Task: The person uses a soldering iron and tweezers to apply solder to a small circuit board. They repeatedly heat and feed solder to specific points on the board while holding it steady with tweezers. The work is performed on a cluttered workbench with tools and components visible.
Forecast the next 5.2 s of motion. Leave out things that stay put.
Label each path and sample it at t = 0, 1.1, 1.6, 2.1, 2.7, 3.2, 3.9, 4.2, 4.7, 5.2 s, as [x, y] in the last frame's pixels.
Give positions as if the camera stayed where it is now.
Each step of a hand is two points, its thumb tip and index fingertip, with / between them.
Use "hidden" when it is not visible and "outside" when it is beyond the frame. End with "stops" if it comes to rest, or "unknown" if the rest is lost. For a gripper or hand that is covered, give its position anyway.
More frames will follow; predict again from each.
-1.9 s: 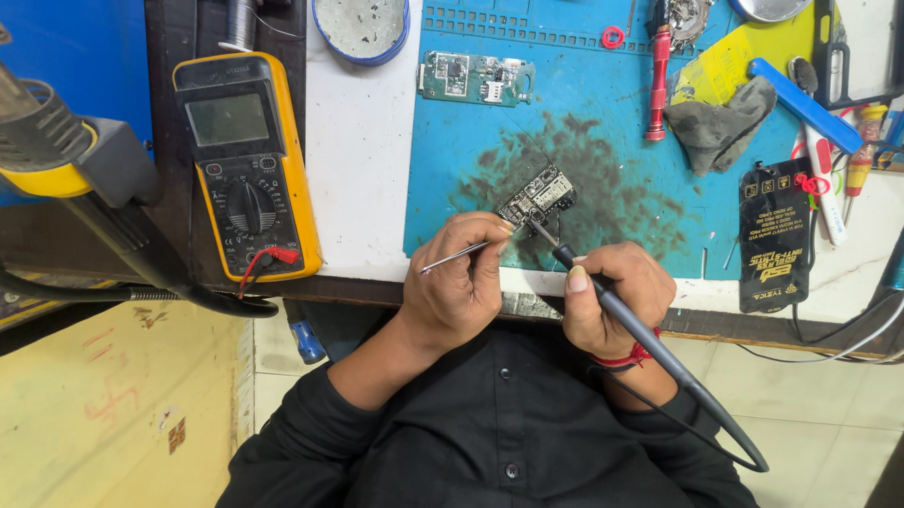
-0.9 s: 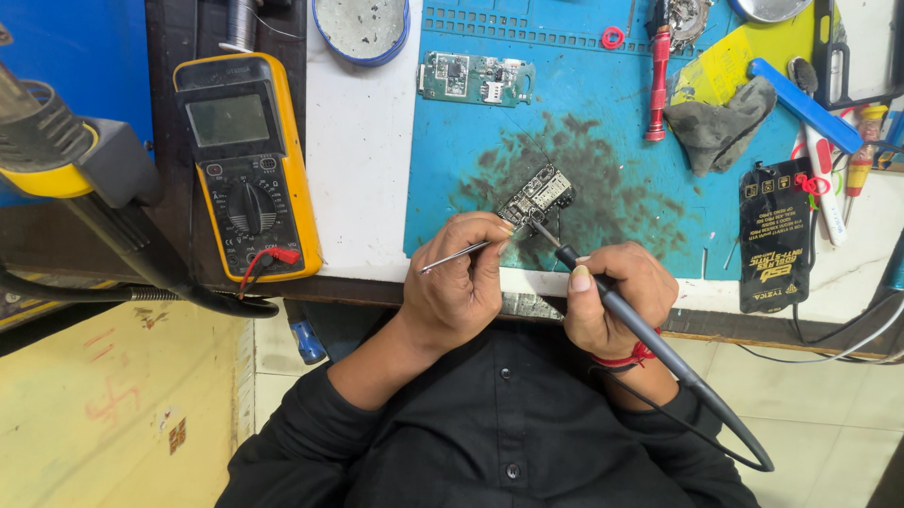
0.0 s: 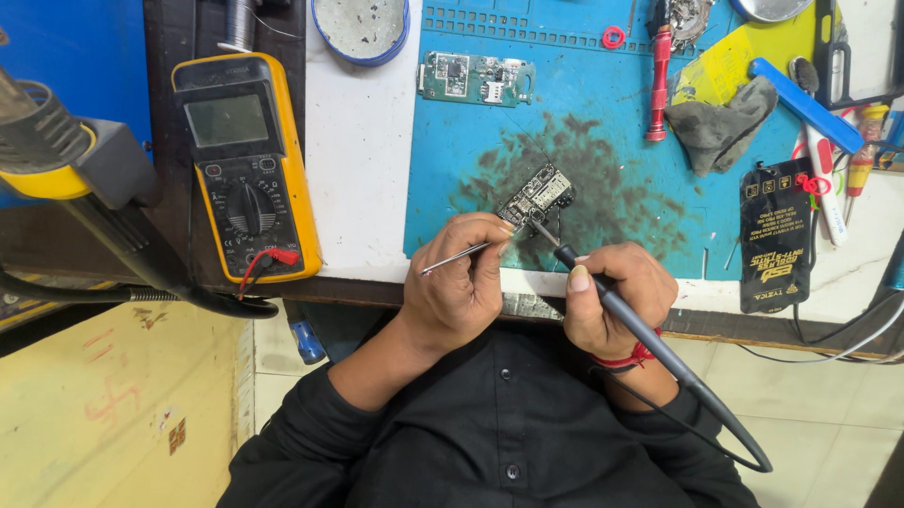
grey soldering iron: [621, 313] [594, 279] [617, 282] [626, 300] stops
thin metal tweezers: [465, 251] [460, 248] [456, 227] [460, 238] stops
small black circuit board: [534, 196] [517, 202] [517, 199] stops
left hand: [504, 237]/[497, 231] [503, 237]/[495, 230] [498, 224]/[500, 212] [500, 229]/[499, 215] stops
right hand: [577, 262]/[588, 265] [558, 249]/[601, 203] [578, 254]/[599, 241] [585, 259]/[593, 256] stops

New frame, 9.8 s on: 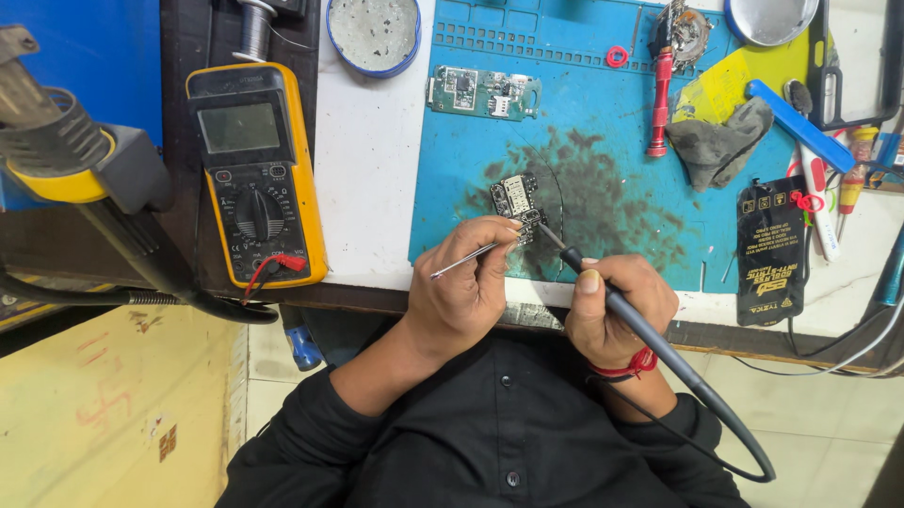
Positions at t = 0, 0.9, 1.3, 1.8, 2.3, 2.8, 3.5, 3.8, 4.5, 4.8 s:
grey soldering iron: [629, 315] [590, 278] [580, 278] [627, 303] [627, 301] [626, 300] [618, 300] [621, 299] [622, 301] [620, 306]
thin metal tweezers: [473, 254] [462, 241] [430, 214] [475, 240] stops
small black circuit board: [516, 209] [523, 216] [522, 229] [533, 224] [531, 221] stops
left hand: [511, 241]/[504, 234] [503, 240]/[503, 228] [478, 222]/[472, 204] [515, 236]/[514, 224] stops
right hand: [588, 266]/[593, 269] [548, 250]/[580, 223] [545, 252]/[574, 216] [586, 266]/[607, 254] [587, 256]/[601, 251] [588, 255]/[603, 248] [580, 255]/[591, 250] [581, 254]/[595, 249] [584, 256]/[598, 252] [581, 260]/[592, 258]

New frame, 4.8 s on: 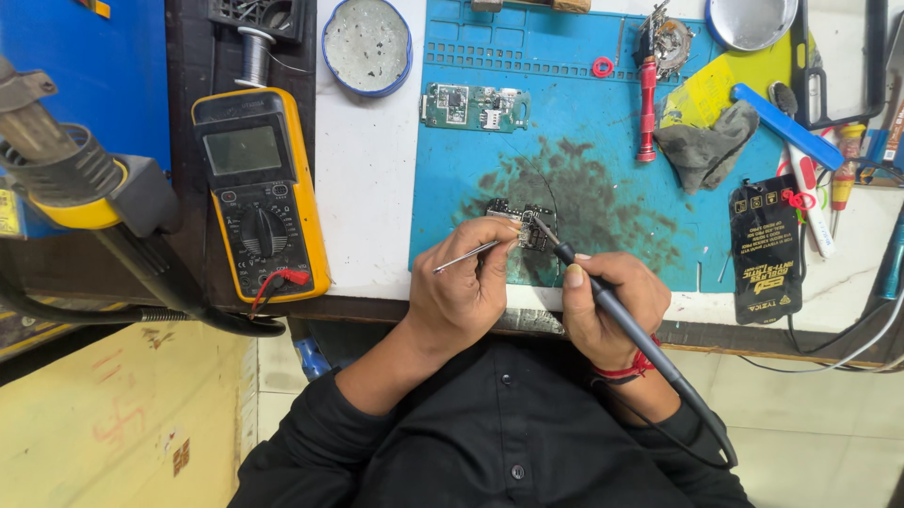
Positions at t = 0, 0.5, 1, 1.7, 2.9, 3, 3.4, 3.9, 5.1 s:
thin metal tweezers: [473, 251] [475, 253] [475, 253] [475, 253] [481, 224] stops
left hand: [510, 239]/[503, 232] [509, 239]/[508, 230] [512, 236]/[508, 230] [512, 238]/[507, 233] [513, 220]/[513, 213] stops

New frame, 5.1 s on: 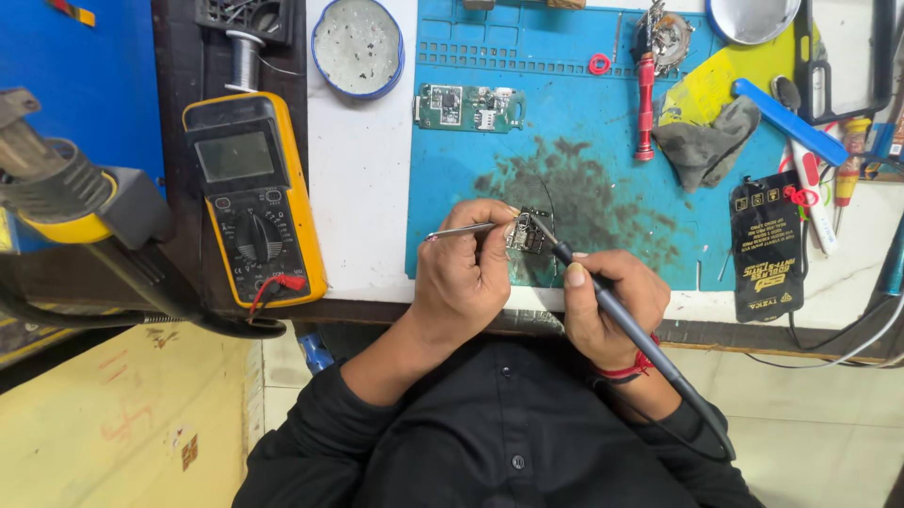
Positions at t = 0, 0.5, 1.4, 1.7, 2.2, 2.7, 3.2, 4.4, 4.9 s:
grey soldering iron: [613, 308] [613, 308] [620, 307] [619, 306] [626, 308] [625, 311] [577, 306] [613, 314] [614, 314]
thin metal tweezers: [470, 230] [470, 229] [475, 233] [474, 233] [476, 232] [477, 233] [465, 257] [467, 244] [467, 242]
small black circuit board: [518, 229] [518, 229] [520, 230] [520, 229] [518, 230] [517, 234] [524, 252] [518, 255] [517, 257]
left hand: [504, 224]/[503, 218] [506, 222]/[503, 217] [512, 227]/[508, 220] [511, 227]/[509, 220] [511, 226]/[509, 219] [512, 230]/[503, 230] [505, 253]/[500, 240] [502, 236]/[500, 229] [503, 237]/[501, 231]
right hand: [576, 263]/[583, 263] [578, 262]/[584, 264] [584, 258]/[592, 260] [582, 259]/[590, 258] [591, 258]/[598, 259] [591, 260]/[597, 262] [555, 263]/[560, 245] [570, 267]/[581, 264] [572, 266]/[581, 265]

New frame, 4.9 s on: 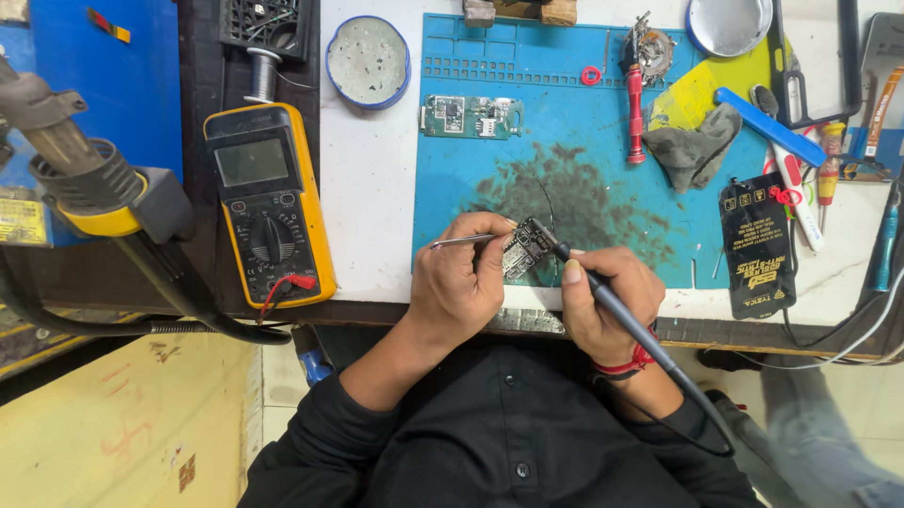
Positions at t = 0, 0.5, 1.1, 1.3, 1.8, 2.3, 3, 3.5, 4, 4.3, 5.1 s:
grey soldering iron: [613, 305] [611, 311] [609, 313] [609, 313] [604, 314] [609, 311] [609, 310] [609, 307] [621, 296] [636, 313] [631, 311]
thin metal tweezers: [472, 238] [468, 236] [467, 236] [468, 235] [468, 236] [471, 241] [475, 242] [475, 241] [480, 253] [494, 265] [493, 256]
left hand: [506, 233]/[504, 227] [501, 233]/[496, 228] [501, 231]/[494, 229] [502, 232]/[494, 230] [501, 233]/[495, 229] [506, 234]/[501, 229] [508, 234]/[503, 228] [508, 235]/[504, 228] [521, 245]/[515, 236] [529, 255]/[527, 247] [527, 245]/[522, 239]
right hand: [572, 260]/[580, 259] [565, 265]/[576, 264] [564, 266]/[575, 267] [565, 268]/[574, 267] [560, 269]/[570, 268] [567, 267]/[576, 266] [569, 265]/[578, 266] [570, 265]/[581, 265] [584, 255]/[607, 244] [597, 275]/[609, 265] [589, 269]/[601, 265]

